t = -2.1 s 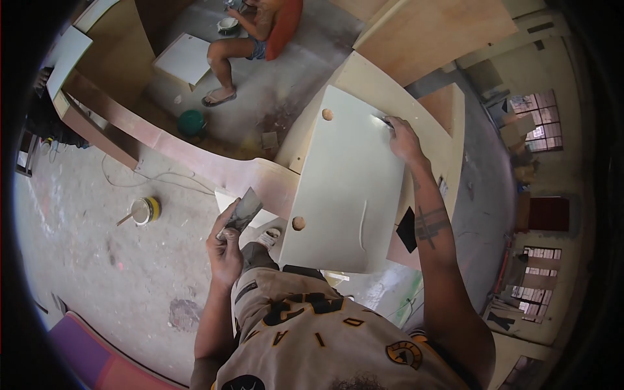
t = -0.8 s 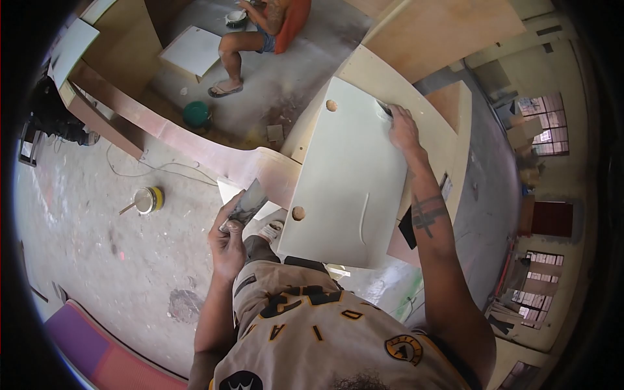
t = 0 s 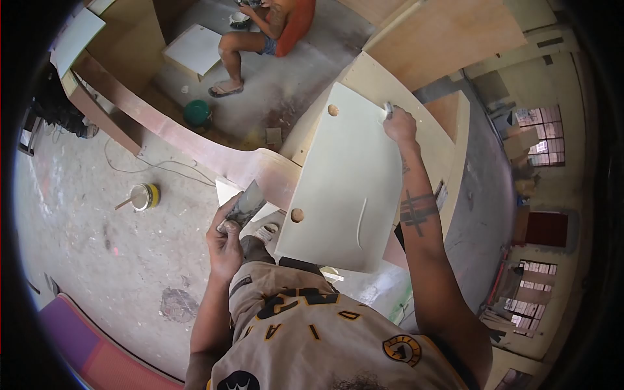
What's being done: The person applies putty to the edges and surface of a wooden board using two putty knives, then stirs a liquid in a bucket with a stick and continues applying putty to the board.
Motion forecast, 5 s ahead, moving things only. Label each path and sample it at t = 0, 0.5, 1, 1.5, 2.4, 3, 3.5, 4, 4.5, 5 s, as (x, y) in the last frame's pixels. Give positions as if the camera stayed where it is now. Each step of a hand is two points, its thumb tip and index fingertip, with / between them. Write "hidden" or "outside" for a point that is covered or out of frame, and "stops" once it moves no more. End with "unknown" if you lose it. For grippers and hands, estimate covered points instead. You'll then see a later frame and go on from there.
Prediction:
wide metal putty knife: (246, 206) (248, 205) (259, 225) (271, 246) (314, 313) (362, 323) (317, 272) (281, 224) (264, 219) (274, 243)
wide metal putty knife with dark grip: (387, 111) (396, 119) (381, 118) (376, 164) (357, 279) (371, 352) (436, 184) (398, 122) (402, 122) (392, 153)
right hand: (390, 118)/(392, 115) (401, 122)/(400, 115) (392, 127)/(389, 118) (391, 174)/(381, 164) (371, 282)/(362, 275) (371, 352)/(374, 344) (436, 198)/(440, 177) (397, 133)/(398, 120) (405, 130)/(402, 121) (405, 163)/(394, 152)

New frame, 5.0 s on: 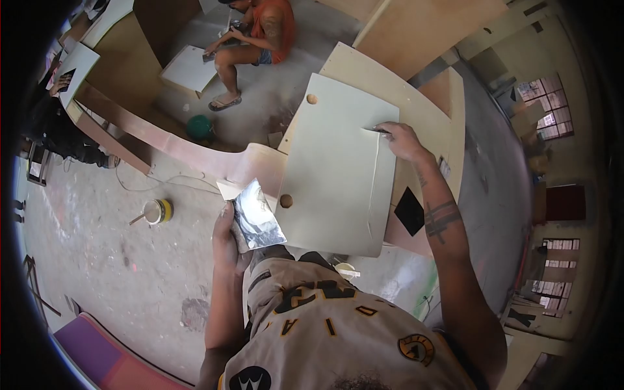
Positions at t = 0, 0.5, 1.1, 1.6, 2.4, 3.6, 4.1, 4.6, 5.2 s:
wide metal putty knife: (255, 217) (299, 277) (344, 311) (360, 289) (332, 204) (291, 187) (291, 192) (316, 219) (351, 285)
wide metal putty knife with dark grip: (375, 130) (370, 217) (406, 307) (395, 288) (405, 118) (393, 110) (390, 112) (390, 153) (392, 265)
left hand: (227, 204)/(248, 196) (275, 262)/(291, 250) (332, 299)/(347, 297) (346, 275)/(361, 266) (319, 214)/(328, 196) (255, 185)/(276, 172) (256, 188)/(276, 175) (281, 210)/(304, 198) (334, 270)/(350, 269)
right hand: (390, 137)/(378, 129) (387, 227)/(373, 214) (408, 313)/(406, 305) (400, 299)/(402, 284) (411, 128)/(407, 114) (405, 118)/(397, 104) (403, 122)/(394, 108) (402, 165)/(393, 152) (406, 275)/(397, 261)

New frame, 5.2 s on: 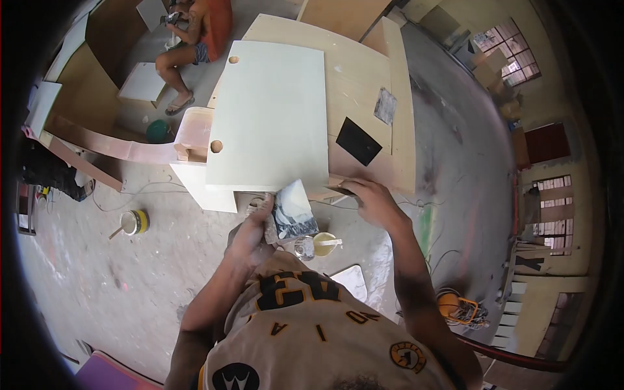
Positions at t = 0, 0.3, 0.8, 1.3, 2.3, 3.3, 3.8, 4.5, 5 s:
wide metal putty knife: (292, 214) (319, 228) (242, 181) (213, 185) (262, 237) (253, 178) (246, 182) (250, 194) (280, 212)
wide metal putty knife with dark grip: (341, 190) (355, 239) (341, 122) (313, 50) (335, 213) (360, 172) (350, 162) (343, 124) (344, 208)
left hand: (266, 197)/(287, 197) (307, 209)/(326, 213) (212, 162)/(234, 155) (185, 173)/(206, 167) (241, 217)/(263, 215) (217, 167)/(240, 155) (210, 167)/(235, 160) (214, 180)/(242, 171) (250, 194)/(275, 187)
right hand: (362, 200)/(345, 183) (349, 258)/(349, 242) (356, 139)/(341, 114) (322, 58)/(315, 48) (354, 219)/(336, 207) (363, 168)/(361, 164) (356, 156)/(350, 154) (344, 126)/(343, 120) (349, 212)/(347, 200)

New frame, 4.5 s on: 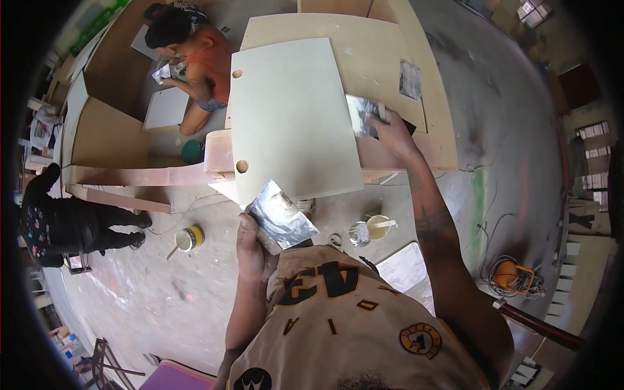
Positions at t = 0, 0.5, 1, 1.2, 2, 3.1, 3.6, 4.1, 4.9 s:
wide metal putty knife: (279, 217) (313, 228) (325, 245) (311, 215) (264, 168) (220, 141) (219, 146) (236, 149) (293, 158)
wide metal putty knife with dark grip: (366, 115) (382, 206) (369, 222) (394, 202) (331, 41) (322, 39) (321, 41) (333, 74) (329, 140)
left hand: (240, 214)/(267, 196) (278, 219)/(304, 203) (304, 226)/(326, 212) (289, 228)/(301, 203) (238, 181)/(253, 161) (197, 151)/(218, 137) (195, 156)/(215, 142) (211, 156)/(231, 141) (271, 139)/(293, 133)
right hand: (367, 117)/(365, 110) (388, 209)/(384, 196) (383, 241)/(365, 224) (398, 215)/(395, 200) (345, 46)/(335, 36) (342, 44)/(327, 36) (338, 48)/(326, 39) (357, 75)/(337, 71) (333, 164)/(312, 146)

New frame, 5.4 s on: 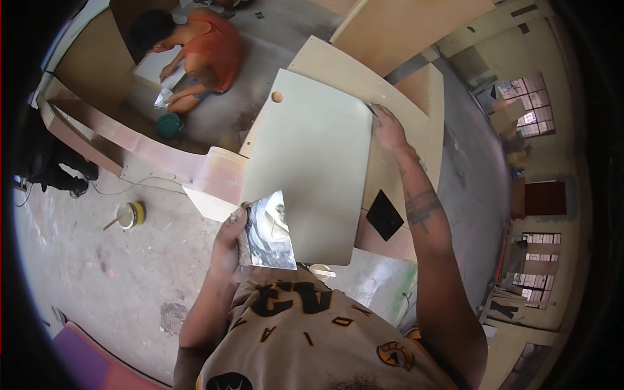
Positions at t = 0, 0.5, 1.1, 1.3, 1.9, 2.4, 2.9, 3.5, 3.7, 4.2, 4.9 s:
wide metal putty knife: (267, 232) (270, 221) (328, 242) (328, 237) (297, 272) (307, 284) (353, 266) (305, 284) (298, 291) (325, 284) (243, 345)
wide metal putty knife with dark grip: (373, 110) (357, 162) (370, 245) (363, 222) (383, 122) (389, 105) (367, 213) (383, 120) (380, 118) (408, 128) (331, 296)
left hand: (242, 209)/(263, 200) (247, 199)/(266, 192) (315, 217)/(334, 218) (310, 214)/(325, 206) (271, 252)/(285, 237) (281, 267)/(295, 255) (331, 247)/(343, 230) (281, 274)/(296, 258) (273, 285)/(289, 267) (307, 286)/(309, 265) (217, 357)/(222, 336)
right hand: (384, 126)/(373, 104) (377, 176)/(358, 158) (365, 267)/(365, 252) (363, 237)/(360, 224) (386, 120)/(385, 121) (393, 102)/(394, 102) (381, 206)/(347, 199) (386, 116)/(385, 117) (382, 112)/(381, 114) (419, 138)/(412, 127) (340, 306)/(336, 301)

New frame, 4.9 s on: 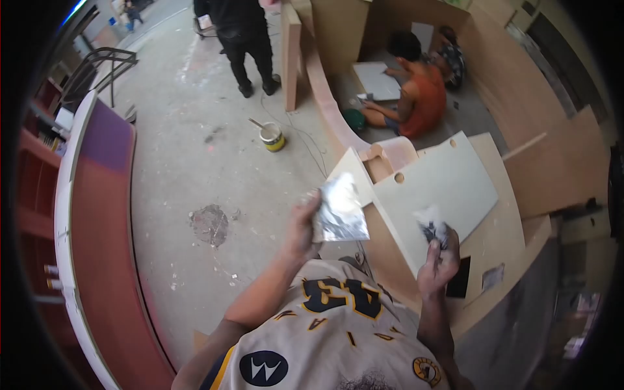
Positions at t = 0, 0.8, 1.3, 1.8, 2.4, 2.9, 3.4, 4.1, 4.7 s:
wide metal putty knife: (340, 210) (277, 281) (237, 311) (221, 370) (156, 318) (121, 252) (152, 248) (270, 185) (316, 82)
wide metal putty knife with dark grip: (432, 226) (302, 283) (281, 339) outside (222, 333) (150, 285) (170, 265) (223, 176) (335, 149)
left hand: (317, 194)/(336, 191) (264, 256)/(277, 266) (231, 292)/(249, 297) (221, 359)/(237, 362) (139, 302)/(155, 302) (114, 256)/(119, 246) (147, 257)/(153, 251) (255, 170)/(256, 181) (321, 79)/(319, 87)
right hand: (427, 244)/(432, 233) (296, 298)/(299, 294) (274, 349)/(267, 339) (250, 387)/(246, 389) (221, 340)/(218, 330) (150, 294)/(153, 284) (177, 266)/(181, 250) (221, 200)/(214, 177) (325, 149)/(339, 150)

